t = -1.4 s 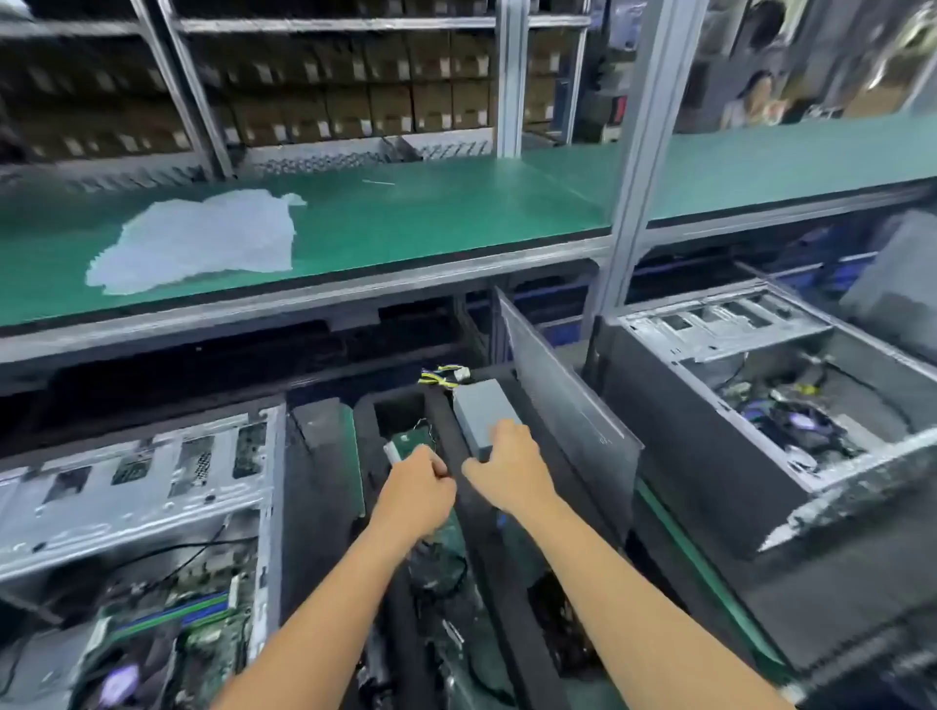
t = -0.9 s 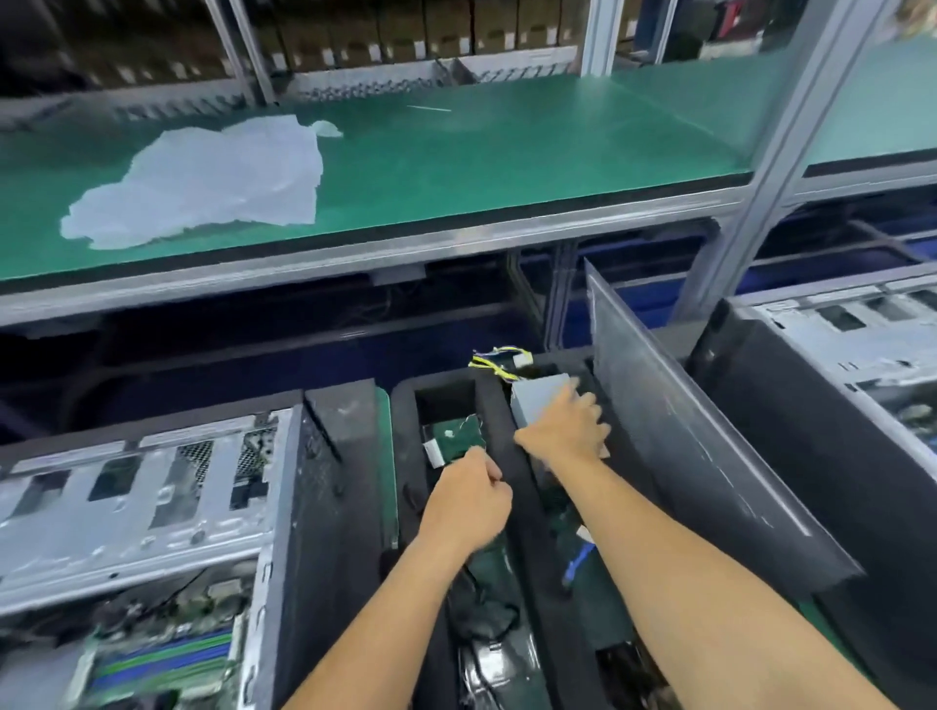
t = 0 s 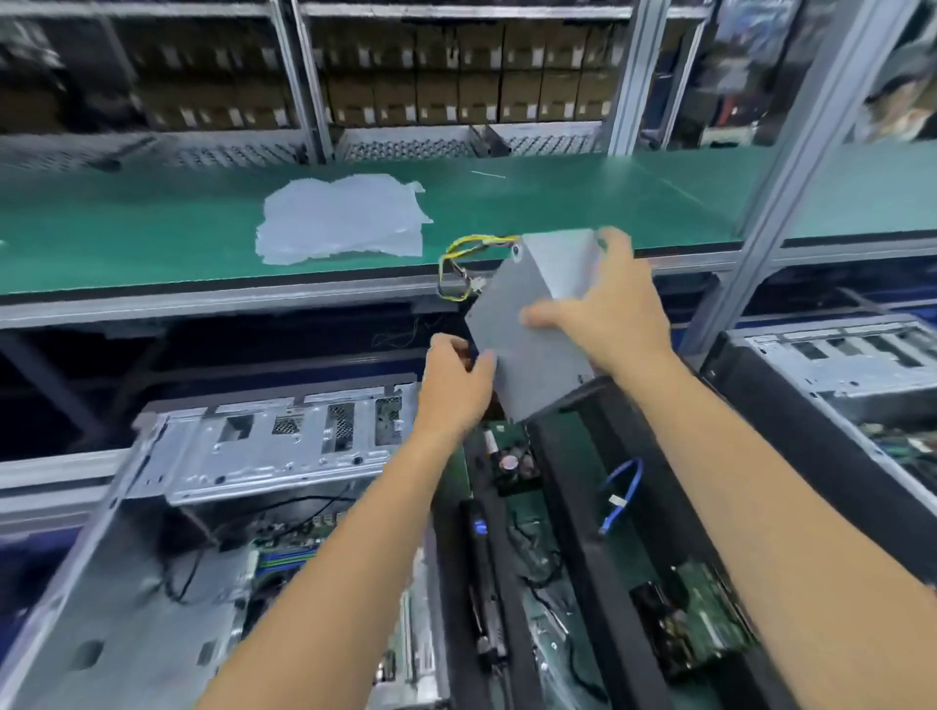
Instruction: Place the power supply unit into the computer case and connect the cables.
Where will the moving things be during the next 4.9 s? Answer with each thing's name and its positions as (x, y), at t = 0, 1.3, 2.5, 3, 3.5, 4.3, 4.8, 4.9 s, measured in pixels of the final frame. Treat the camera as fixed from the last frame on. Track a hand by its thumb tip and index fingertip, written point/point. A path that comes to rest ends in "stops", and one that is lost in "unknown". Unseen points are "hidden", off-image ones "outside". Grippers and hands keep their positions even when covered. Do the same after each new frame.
gray power supply unit: (537, 322) (61, 620) (53, 667) (92, 670) (99, 652) (83, 675) (114, 662) (108, 671)
left hand: (485, 344)/(468, 344) (56, 574)/(14, 481) (123, 605)/(72, 581) (163, 593)/(149, 574) (176, 586)/(150, 504) (182, 595)/(150, 549) (174, 577)/(152, 556) (180, 574)/(149, 561)
right hand: (518, 313)/(590, 235) (154, 544)/(163, 552) (140, 548)/(141, 582) (141, 540)/(158, 601) (154, 537)/(166, 578) (146, 551)/(174, 579) (171, 534)/(194, 573) (175, 534)/(173, 594)

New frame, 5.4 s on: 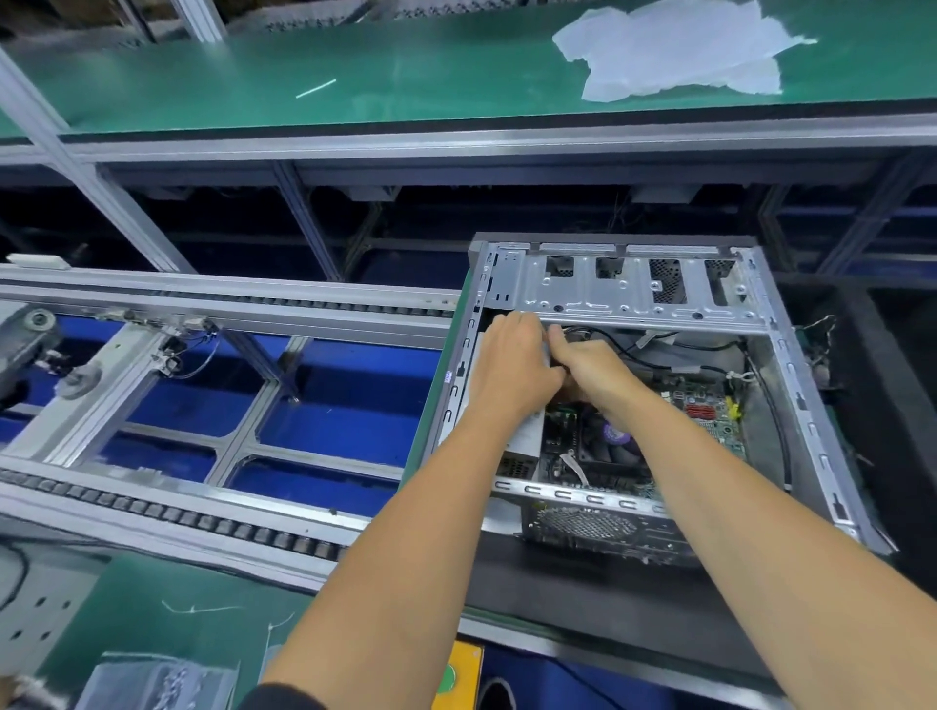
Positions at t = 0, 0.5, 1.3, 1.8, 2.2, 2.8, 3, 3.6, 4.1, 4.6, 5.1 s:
gray power supply unit: (515, 414) (505, 424) (504, 438) (507, 440) (505, 439) (505, 443) (501, 441) (503, 444) (506, 446) (502, 444) (498, 446)
left hand: (553, 360)/(539, 347) (543, 348)/(533, 338) (539, 369)/(521, 358) (534, 353)/(529, 348) (535, 352)/(529, 350) (534, 353)/(529, 361) (540, 366)/(528, 376) (541, 352)/(528, 368) (542, 348)/(524, 365) (534, 361)/(521, 369) (540, 410)/(522, 399)
right hand: (540, 326)/(535, 377) (530, 322)/(513, 343) (535, 371)/(545, 383) (533, 347)/(519, 368) (534, 340)/(524, 371) (548, 344)/(556, 378) (545, 346)/(564, 383) (550, 347)/(569, 383) (562, 337)/(575, 346) (535, 413)/(540, 413) (532, 525)/(537, 415)

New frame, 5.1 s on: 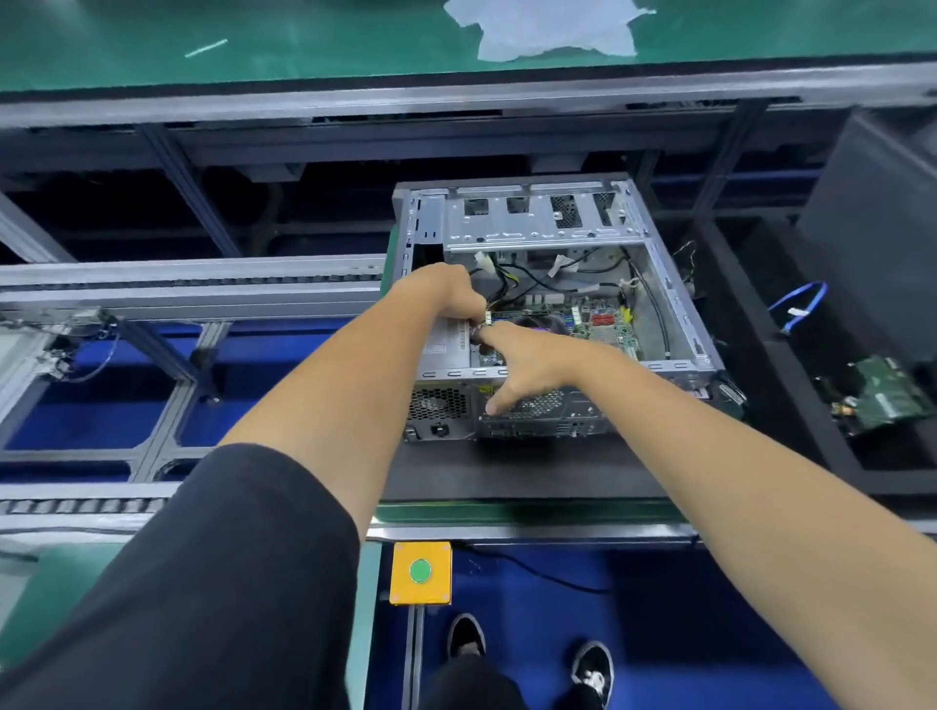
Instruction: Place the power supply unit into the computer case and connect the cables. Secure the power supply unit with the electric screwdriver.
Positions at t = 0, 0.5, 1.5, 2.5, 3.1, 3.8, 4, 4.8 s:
gray power supply unit: (444, 359) (441, 356) (436, 338) stops
black electric screwdriver: hidden hidden (663, 361) (663, 361) (663, 361) (667, 358) (667, 356) (794, 259)
left hand: (476, 318)/(459, 314) (482, 319)/(458, 311) (776, 295)/(776, 303) (738, 409)/(730, 400) (745, 360)/(745, 367) (706, 233)/(721, 237) (705, 222)/(718, 229) (729, 148)/(751, 144)
right hand: (481, 407)/(474, 324) (479, 405)/(469, 322) (853, 299)/(841, 295) (820, 333)/(805, 340) (807, 316)/(792, 326) (659, 325)/(685, 317) (662, 323)/(684, 325) (774, 248)/(757, 226)

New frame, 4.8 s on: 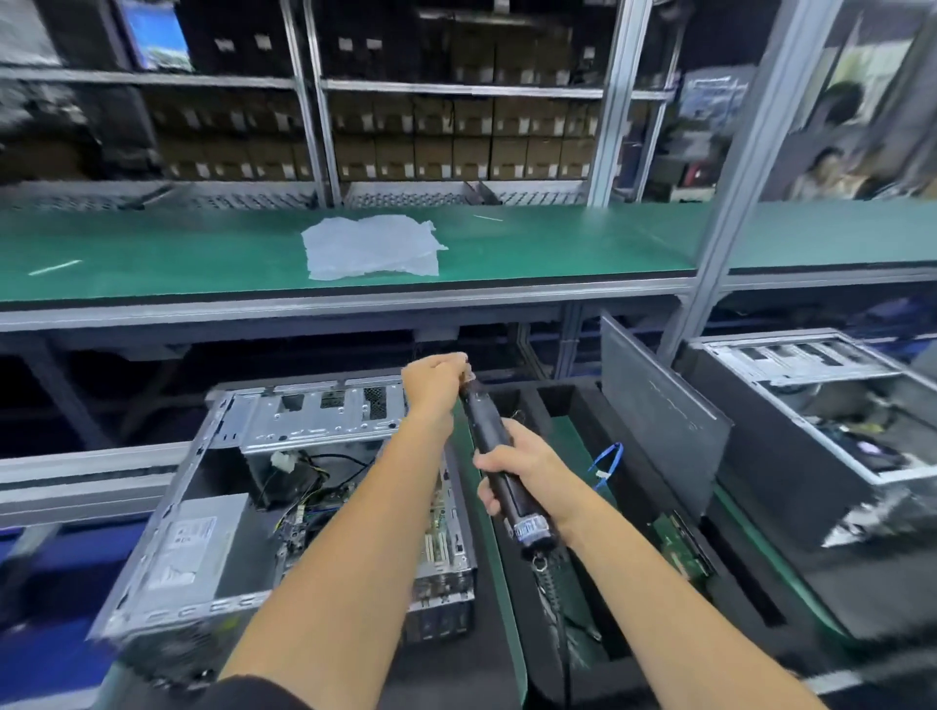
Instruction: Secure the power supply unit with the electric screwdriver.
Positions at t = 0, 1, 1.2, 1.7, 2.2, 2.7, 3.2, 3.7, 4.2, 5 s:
black electric screwdriver: (502, 463) outside outside outside outside outside outside outside outside outside
left hand: (463, 363)/(471, 363) (162, 544)/(169, 554) (158, 575)/(165, 590) (195, 548)/(204, 532) (195, 546)/(206, 530) (177, 644)/(167, 707) (182, 657)/(190, 668) (180, 668)/(179, 673) (188, 669)/(203, 660) (195, 655)/(212, 652)
right hand: (471, 460)/(469, 435) outside/(151, 652) outside/(165, 685) outside outside outside outside outside outside outside

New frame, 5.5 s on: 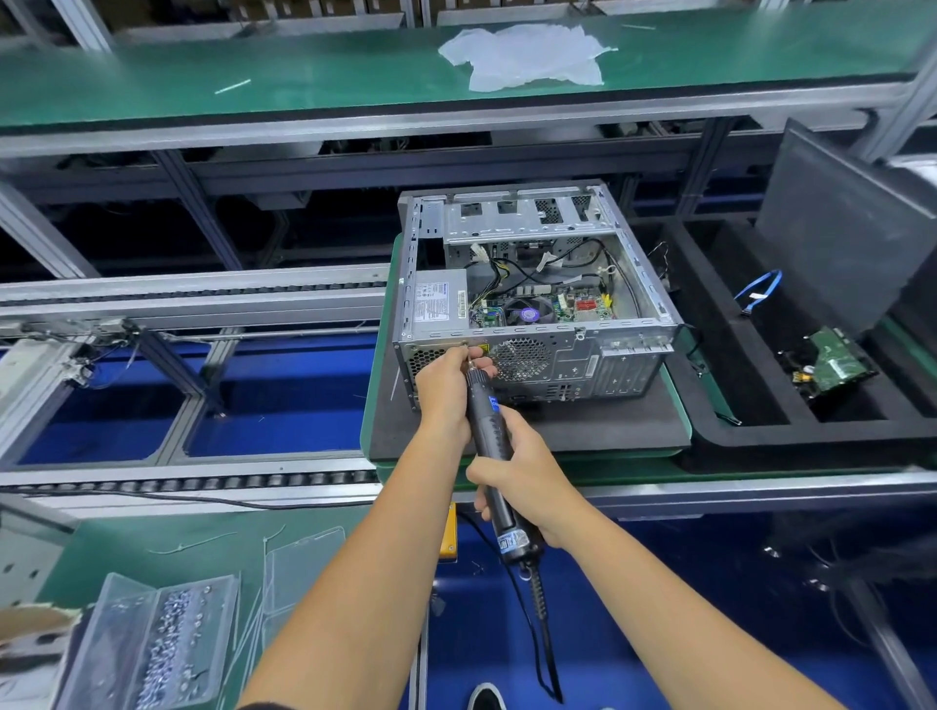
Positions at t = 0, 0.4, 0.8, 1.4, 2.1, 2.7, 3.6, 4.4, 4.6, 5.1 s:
black electric screwdriver: (496, 460) (492, 460) (491, 457) (492, 457) (578, 358) (809, 322) (759, 344) (775, 347) (782, 348) (788, 329)
left hand: (472, 353)/(483, 353) (462, 354)/(478, 352) (468, 356)/(476, 352) (469, 354)/(472, 351) (555, 249)/(569, 254) (767, 247)/(795, 255) (717, 354)/(719, 359) (731, 366)/(734, 377) (732, 371)/(735, 380) (717, 306)/(740, 302)
right hand: (468, 470)/(466, 419) (461, 464)/(463, 417) (456, 462)/(464, 417) (457, 464)/(464, 419) (545, 367)/(547, 307) (785, 319)/(782, 284) (745, 343)/(738, 319) (759, 347)/(752, 325) (766, 348)/(757, 324) (766, 328)/(765, 299)

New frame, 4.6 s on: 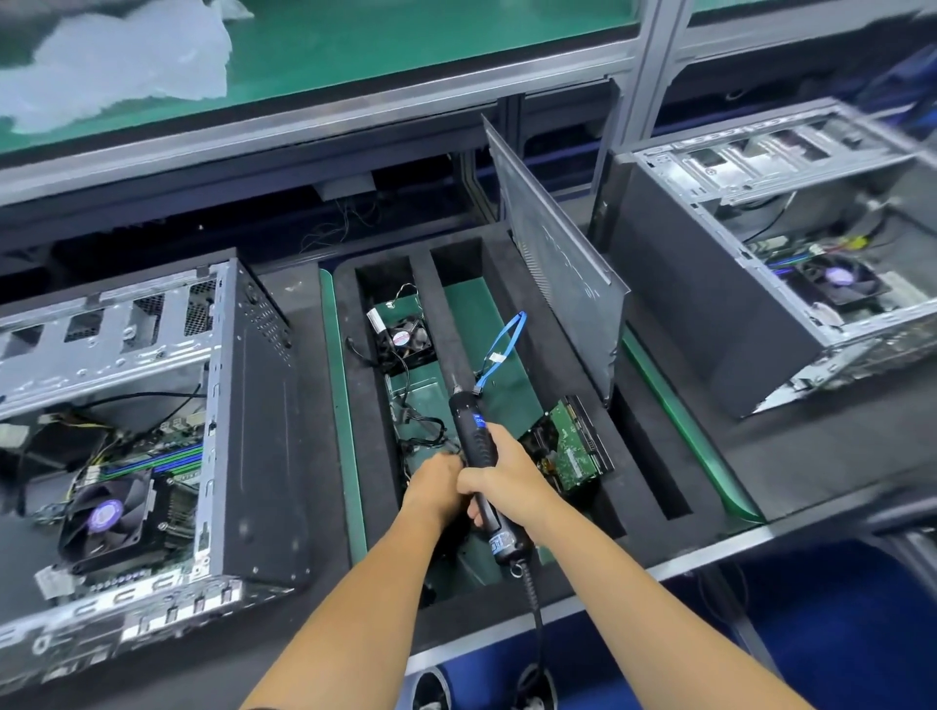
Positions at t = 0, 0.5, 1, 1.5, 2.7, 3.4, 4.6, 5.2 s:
black electric screwdriver: (488, 474) (468, 470) (408, 467) (228, 546) outside outside outside outside
left hand: (462, 487)/(467, 498) (419, 412)/(438, 409) (361, 319)/(361, 322) (141, 325)/(150, 349) outside outside outside outside
right hand: (462, 484)/(461, 439) (437, 476)/(437, 426) (375, 487)/(361, 414) (158, 597)/(189, 432) outside outside outside outside

